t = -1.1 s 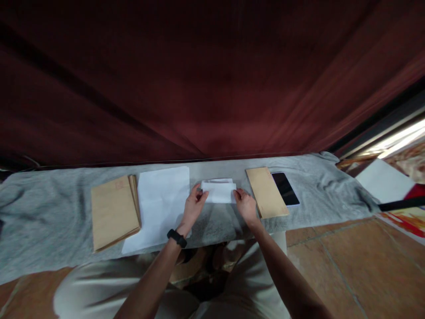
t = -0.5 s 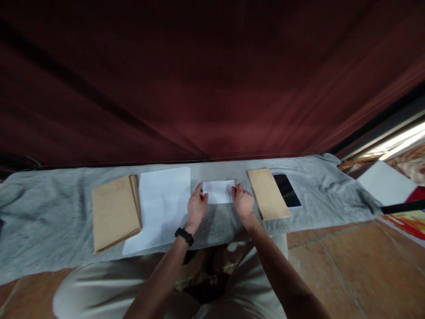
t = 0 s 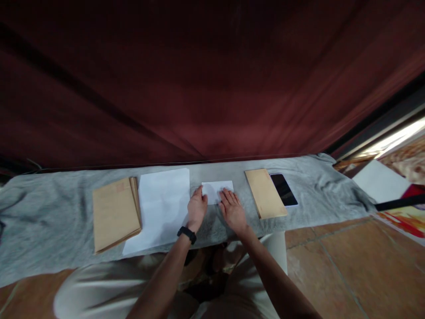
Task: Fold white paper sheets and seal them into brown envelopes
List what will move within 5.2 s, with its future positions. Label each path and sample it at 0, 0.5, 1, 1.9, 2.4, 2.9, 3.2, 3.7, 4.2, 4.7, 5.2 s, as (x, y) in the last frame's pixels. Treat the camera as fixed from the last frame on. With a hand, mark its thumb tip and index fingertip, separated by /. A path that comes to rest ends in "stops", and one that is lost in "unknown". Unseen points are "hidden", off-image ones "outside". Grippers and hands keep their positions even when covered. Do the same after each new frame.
folded white paper sheet: (217, 191) (217, 191) (217, 192) (220, 190) (222, 194) (223, 205) (223, 204) (222, 203) (221, 207) (221, 206) (228, 208)
left hand: (204, 195)/(203, 186) (208, 197)/(207, 188) (218, 206)/(214, 193) (213, 202)/(219, 190) (214, 205)/(213, 199) (206, 204)/(207, 193) (227, 228)/(225, 212) (219, 230)/(220, 214) (206, 205)/(204, 195) (210, 198)/(208, 199) (216, 202)/(209, 206)
right hand: (222, 203)/(221, 193) (220, 205)/(220, 193) (226, 202)/(230, 191) (231, 202)/(224, 193) (228, 206)/(225, 205) (234, 209)/(235, 211) (237, 211)/(236, 210) (222, 222)/(221, 208) (229, 221)/(231, 207) (229, 222)/(231, 207) (243, 204)/(240, 199)

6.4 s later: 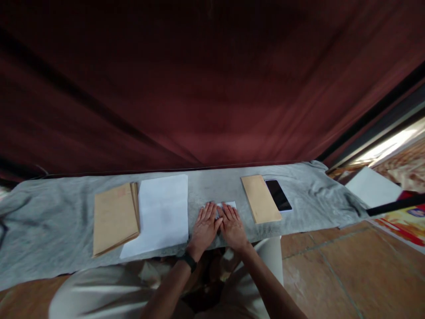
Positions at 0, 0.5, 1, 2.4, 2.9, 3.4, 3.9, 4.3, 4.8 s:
left hand: (220, 219)/(217, 206) (215, 222)/(210, 207) (218, 225)/(211, 209) (208, 212)/(205, 199) (225, 235)/(226, 219) (216, 237)/(214, 219) (213, 205)/(215, 198) (209, 211)/(210, 208) (211, 218)/(210, 217)
right hand: (222, 221)/(219, 208) (232, 214)/(233, 202) (235, 213)/(234, 214) (233, 216)/(232, 222) (237, 215)/(237, 216) (226, 226)/(227, 212) (228, 226)/(230, 211) (230, 226)/(230, 212) (235, 219)/(235, 209)

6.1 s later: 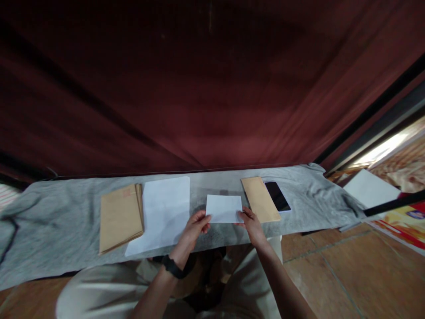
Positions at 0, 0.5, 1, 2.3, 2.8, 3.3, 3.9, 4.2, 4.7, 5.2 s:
brown envelope: (120, 217) (120, 217) (120, 217) (120, 217) (129, 211) (138, 205) (175, 211) stops
left hand: (213, 217)/(211, 217) (206, 210)/(209, 214) (212, 213)/(208, 220) (165, 205)/(161, 199) unknown
right hand: (240, 212)/(238, 208) (240, 214)/(238, 218) (236, 211)/(237, 216) (241, 209)/(241, 212) (240, 212)/(239, 212) unknown

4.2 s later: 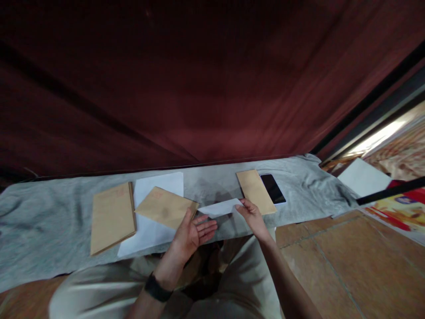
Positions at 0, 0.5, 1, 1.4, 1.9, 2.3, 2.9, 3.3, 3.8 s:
brown envelope: (166, 208) (166, 208) (166, 208) (166, 208) (165, 206) (166, 207) (177, 212) (188, 215) (193, 223)
left hand: (192, 207)/(206, 217) (212, 217)/(207, 216) (209, 222)/(205, 217) (224, 218)/(218, 204) (195, 233)/(192, 210) (185, 233)/(184, 212) (186, 231)/(192, 198) (196, 235)/(200, 200) (200, 242)/(210, 211)
right hand: (237, 206)/(234, 206) (243, 205)/(238, 198) (219, 216)/(217, 205) (222, 217)/(219, 204) (224, 216)/(224, 204) unknown

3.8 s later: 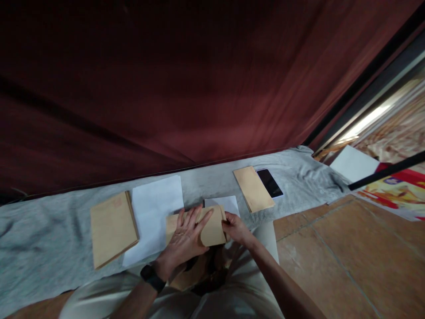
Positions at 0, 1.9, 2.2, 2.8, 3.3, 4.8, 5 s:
brown envelope: (196, 227) (194, 233) (175, 227) (172, 226) (182, 221) (186, 218) (188, 217)
left hand: (204, 244)/(211, 213) (190, 244)/(208, 223) (174, 236)/(184, 210) (173, 236)/(180, 209) (184, 232)/(190, 205) (192, 228)/(194, 200) (195, 229)/(197, 200)
right hand: (216, 224)/(213, 224) (217, 232)/(212, 228) (232, 212)/(239, 204) (234, 211)/(234, 209) (242, 209)/(238, 209) (235, 209)/(238, 216) (231, 211)/(233, 217)

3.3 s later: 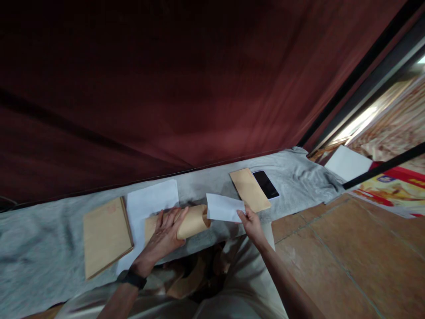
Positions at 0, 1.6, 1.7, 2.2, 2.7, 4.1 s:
brown envelope: (178, 225) (182, 222) (183, 221) (193, 220) (198, 218) (205, 199)
left hand: (180, 236)/(186, 209) (188, 232)/(190, 203) (191, 233)/(193, 203) (203, 234)/(204, 204) (206, 229)/(216, 205) (212, 215)/(210, 213)
right hand: (237, 211)/(234, 211) (231, 211)/(235, 218) (227, 213)/(229, 220) (226, 212)/(224, 219) (221, 213)/(220, 224) unknown

